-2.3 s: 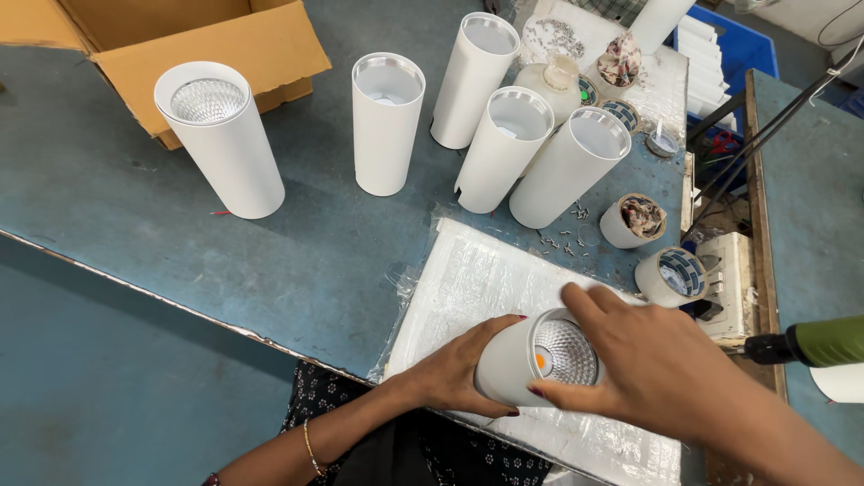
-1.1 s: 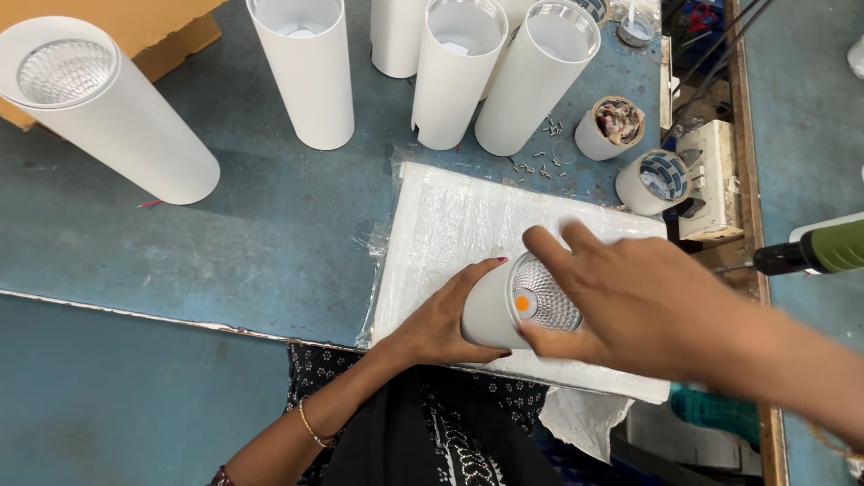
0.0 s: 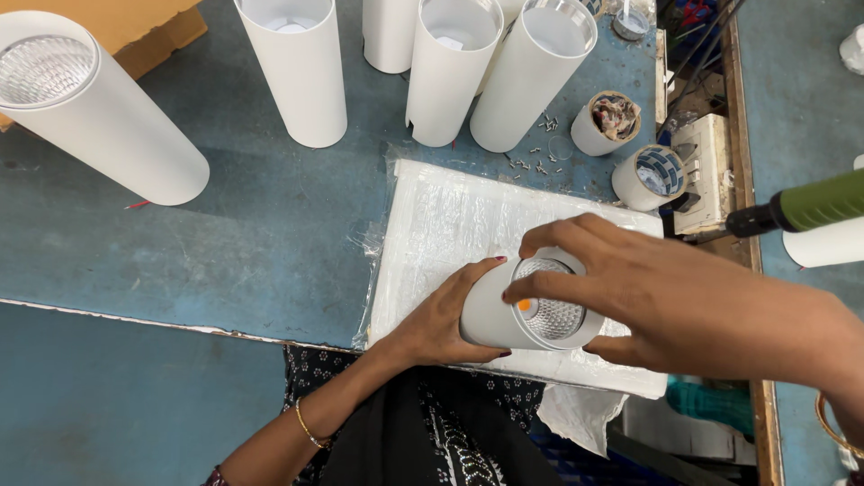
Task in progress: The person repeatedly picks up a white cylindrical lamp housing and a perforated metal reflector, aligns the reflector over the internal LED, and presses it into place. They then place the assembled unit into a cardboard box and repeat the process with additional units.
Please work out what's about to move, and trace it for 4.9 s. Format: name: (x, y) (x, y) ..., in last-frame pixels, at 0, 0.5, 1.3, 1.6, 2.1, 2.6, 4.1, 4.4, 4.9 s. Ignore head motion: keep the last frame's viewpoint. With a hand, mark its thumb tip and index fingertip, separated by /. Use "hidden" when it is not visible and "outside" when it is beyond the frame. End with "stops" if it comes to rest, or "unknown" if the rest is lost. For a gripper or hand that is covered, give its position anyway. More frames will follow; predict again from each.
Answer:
white cylindrical lamp housing with reflector: (527, 302) (527, 302) (528, 297) (530, 299) (530, 299) (528, 294) (493, 226) (500, 229) (498, 221)
left hand: (501, 358)/(500, 261) (503, 358)/(502, 260) (503, 355)/(500, 257) (505, 357)/(503, 259) (504, 357)/(504, 258) (503, 354)/(500, 256) (466, 236)/(475, 165) (498, 167)/(512, 172) (499, 158)/(529, 169)
right hand: (596, 362)/(522, 290) (552, 358)/(505, 249) (562, 358)/(523, 240) (561, 336)/(553, 248) (601, 356)/(521, 278) (567, 354)/(511, 253) (554, 205)/(520, 180) (522, 250)/(527, 185) (565, 217)/(530, 183)

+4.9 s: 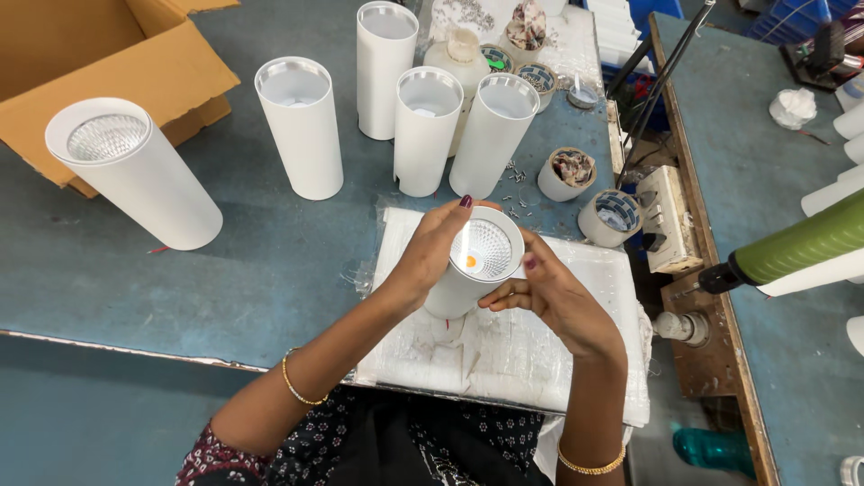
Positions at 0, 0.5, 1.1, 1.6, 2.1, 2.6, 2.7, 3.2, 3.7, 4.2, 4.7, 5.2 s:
white cylindrical lamp housing with reflector: (475, 259) (470, 268) (469, 269) (449, 270) (401, 272) (396, 256) (414, 266) (468, 254) (480, 251) (476, 256) (465, 273) (466, 279)
left hand: (472, 205)/(500, 214) (514, 233)/(503, 232) (502, 233)/(492, 228) (475, 246)/(462, 239) (402, 223)/(403, 230) (414, 220)/(413, 222) (425, 232)/(425, 239) (471, 202)/(467, 216) (516, 212)/(484, 203) (473, 213)/(460, 219) (448, 261)/(444, 242) (437, 287)/(424, 241)
right hand: (529, 250)/(503, 227) (487, 279)/(498, 225) (481, 286)/(491, 241) (437, 305)/(468, 249) (434, 301)/(439, 255) (455, 273)/(435, 247) (453, 278)/(443, 251) (514, 239)/(482, 240) (526, 219)/(517, 211) (527, 249)/(513, 232) (504, 258)/(493, 263) (495, 247)/(510, 275)

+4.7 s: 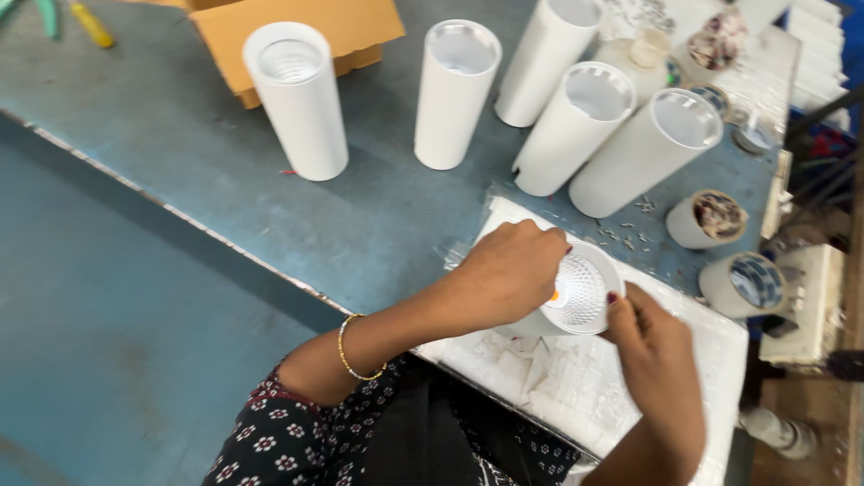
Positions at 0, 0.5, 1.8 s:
left hand: (552, 276)/(552, 255) (535, 300)/(534, 248) (566, 278)/(543, 255)
right hand: (614, 295)/(596, 293) (609, 280)/(611, 313) (609, 297)/(593, 297)

